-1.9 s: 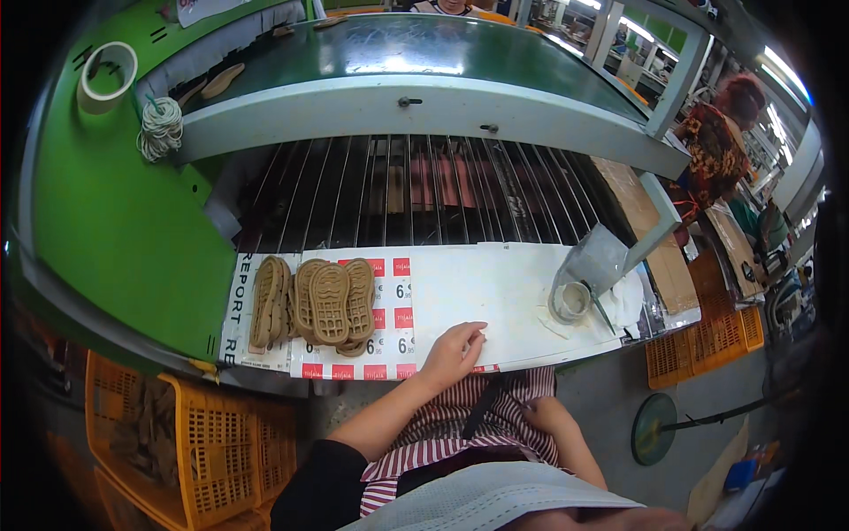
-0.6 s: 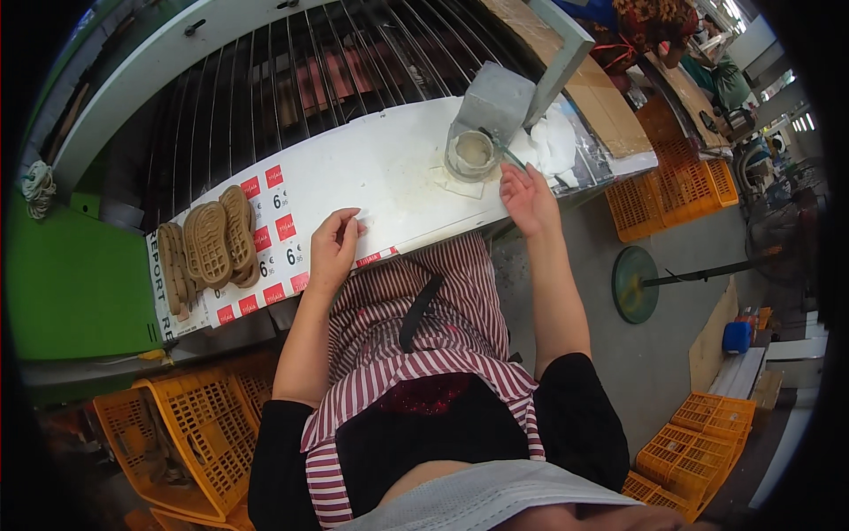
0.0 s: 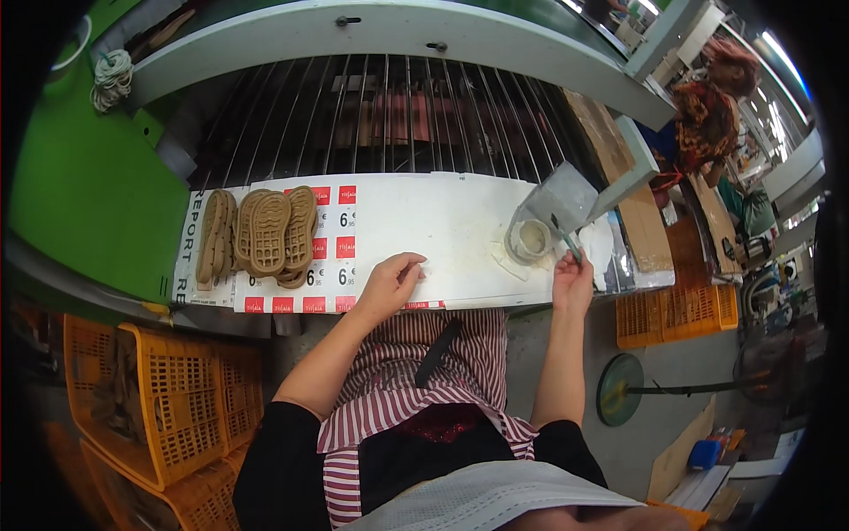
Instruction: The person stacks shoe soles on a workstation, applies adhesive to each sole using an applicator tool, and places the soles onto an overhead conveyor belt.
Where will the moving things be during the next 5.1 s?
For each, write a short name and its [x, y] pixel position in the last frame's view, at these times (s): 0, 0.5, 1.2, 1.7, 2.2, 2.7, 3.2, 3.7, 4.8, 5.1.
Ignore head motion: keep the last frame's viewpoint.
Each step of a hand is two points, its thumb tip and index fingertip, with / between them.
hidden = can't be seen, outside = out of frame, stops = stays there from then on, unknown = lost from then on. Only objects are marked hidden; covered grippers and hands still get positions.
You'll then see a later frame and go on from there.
green adhesive brush: [569, 244] [494, 262] [494, 262] [535, 254] [560, 248] [552, 249] [556, 258] [525, 272] [434, 311] [442, 308]
tan rubber shoe sole: [268, 232] [268, 232] [274, 216] [319, 233] [372, 251] [387, 261] [396, 242] [415, 260] [423, 275] [431, 284]
left hand: [416, 269]/[421, 261] [407, 269]/[411, 255] [284, 235]/[253, 222] [305, 232]/[325, 222] [346, 246]/[383, 234] [395, 279]/[397, 240] [422, 267]/[395, 212] [446, 272]/[411, 218] [450, 282]/[430, 245] [463, 303]/[469, 280]
right hand: [584, 255]/[578, 247] [524, 261]/[516, 253] [521, 265]/[513, 254] [563, 267]/[559, 252] [561, 243]/[561, 238] [555, 241]/[557, 246] [562, 253]/[560, 256] [536, 279]/[539, 268] [428, 323]/[439, 304] [446, 321]/[453, 296]

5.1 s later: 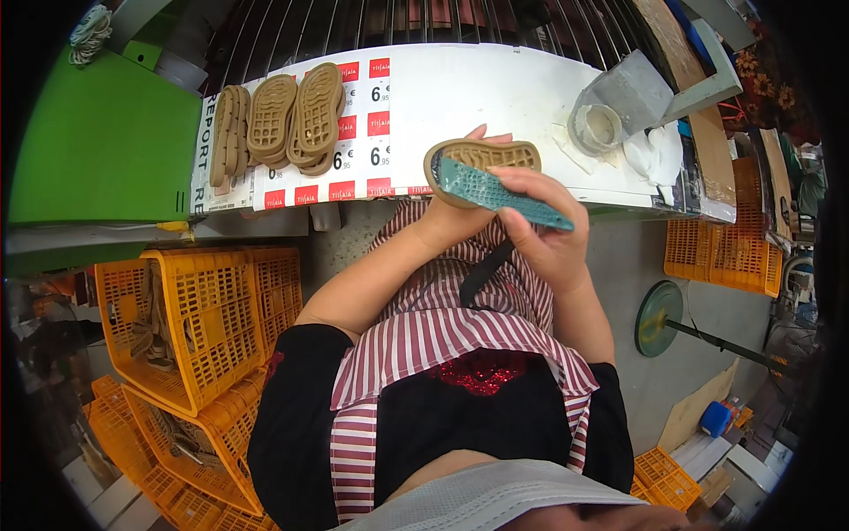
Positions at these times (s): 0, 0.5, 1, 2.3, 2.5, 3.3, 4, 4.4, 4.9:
green adhesive brush: [497, 194] [527, 191] [559, 216] [592, 143] [560, 142] [571, 142] [549, 147] stops
tan rubber shoe sole: [480, 167] [494, 206] [487, 189] [492, 175] [489, 169] [440, 126] outside outside outside
left hand: [519, 194]/[527, 166] [504, 262]/[524, 205] [490, 236]/[516, 179] [460, 155]/[509, 168] [462, 155]/[505, 154] [422, 127]/[462, 120] unknown
right hand: [499, 213]/[509, 181] [544, 185]/[531, 171] [582, 210]/[568, 197] [605, 149]/[594, 131] [572, 160]/[564, 140] [586, 150]/[583, 137] [562, 154]/[559, 144] stops

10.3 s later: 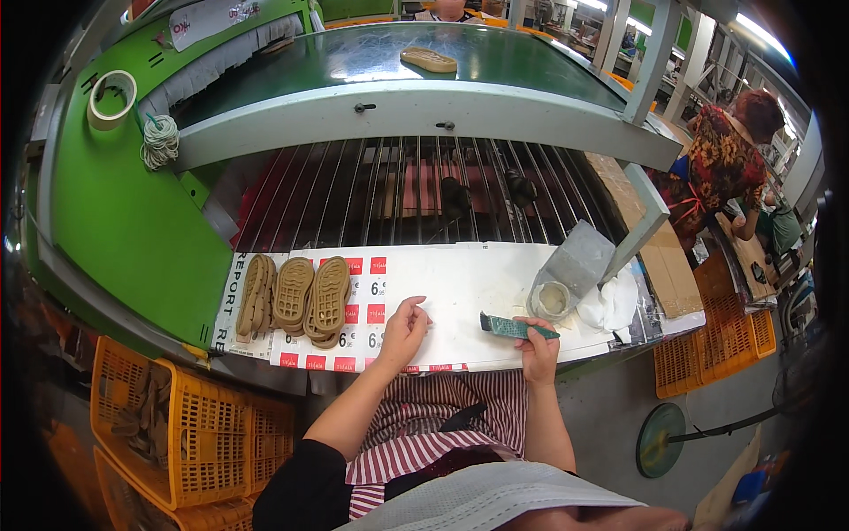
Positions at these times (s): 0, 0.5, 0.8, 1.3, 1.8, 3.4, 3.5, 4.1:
tan rubber shoe sole: [251, 296] [251, 296] [251, 296] [251, 296] [253, 286] [228, 270] [232, 264] [335, 279]
tan rubber shoe sole: [261, 295] [261, 295] [261, 295] [261, 295] [264, 289] [242, 276] [246, 270] [340, 286]
left hand: [424, 315]/[423, 300] [425, 317]/[425, 301] [424, 320]/[424, 303] [340, 298]/[333, 280] [266, 305]/[240, 294] [245, 283]/[244, 277] [249, 279]/[247, 272] [333, 305]/[317, 276]

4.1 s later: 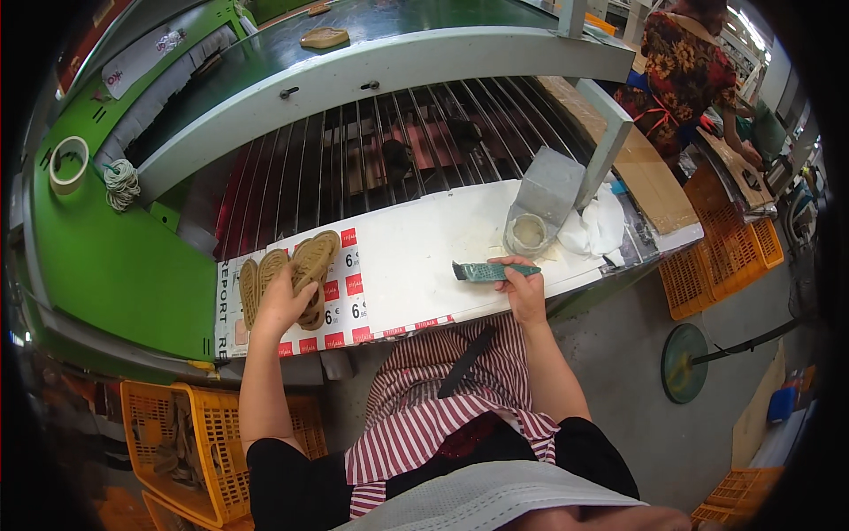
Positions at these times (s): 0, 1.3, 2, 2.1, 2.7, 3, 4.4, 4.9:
green adhesive brush: [494, 272] [548, 236] [552, 254] [534, 265] [460, 295] [435, 314] [479, 314] [468, 314]
tan rubber shoe sole: [310, 260] [390, 278] [403, 276] [409, 283] [419, 302] [416, 301] [433, 314] [441, 303]
left hand: [312, 286]/[293, 262] [368, 288]/[397, 275] [436, 291]/[407, 250] [442, 293]/[402, 250] [451, 303]/[442, 276] [454, 305]/[417, 269] [437, 344]/[451, 298] [412, 298]/[441, 289]
right hand: [508, 270]/[504, 261] [542, 232]/[550, 232] [556, 252]/[558, 250] [538, 267]/[540, 260] [462, 303]/[469, 288] [434, 324]/[441, 307] [492, 301]/[480, 298] [481, 301]/[468, 295]

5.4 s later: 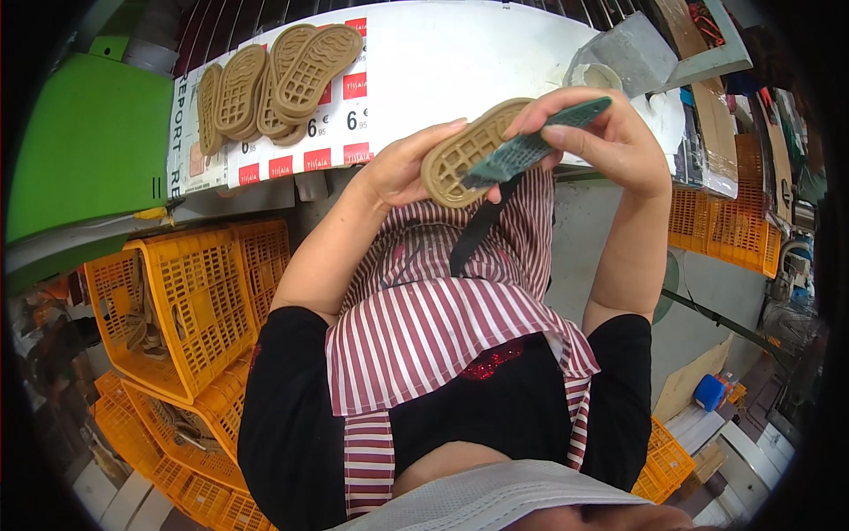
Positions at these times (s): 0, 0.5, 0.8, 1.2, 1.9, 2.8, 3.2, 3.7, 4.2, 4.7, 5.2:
green adhesive brush: [531, 145] [571, 91] [520, 135] [566, 109] [549, 115] [585, 113] [627, 107] [626, 108] [636, 128] [553, 121] [495, 137]
tan rubber shoe sole: [480, 151] [484, 120] [477, 105] [483, 31] hidden hidden hidden hidden hidden hidden hidden
tan rubber shoe sole: [317, 70] [317, 70] [317, 70] [317, 70] [317, 70] [314, 49] [334, 36] [383, 49] [414, 67] [438, 107] [447, 113]
left hand: [453, 118]/[504, 136] [440, 101]/[495, 110] [434, 93]/[482, 97] [425, 27]/[485, 30] unknown
right hand: [550, 132]/[526, 122] [581, 100]/[573, 81] [538, 146]/[528, 124] [586, 124]/[581, 108] [566, 128]/[566, 113] [608, 126]/[603, 110] [626, 101]/[632, 103] [629, 99]/[630, 109] [644, 123]/[641, 125] [552, 134]/[571, 115] [491, 149]/[509, 129]

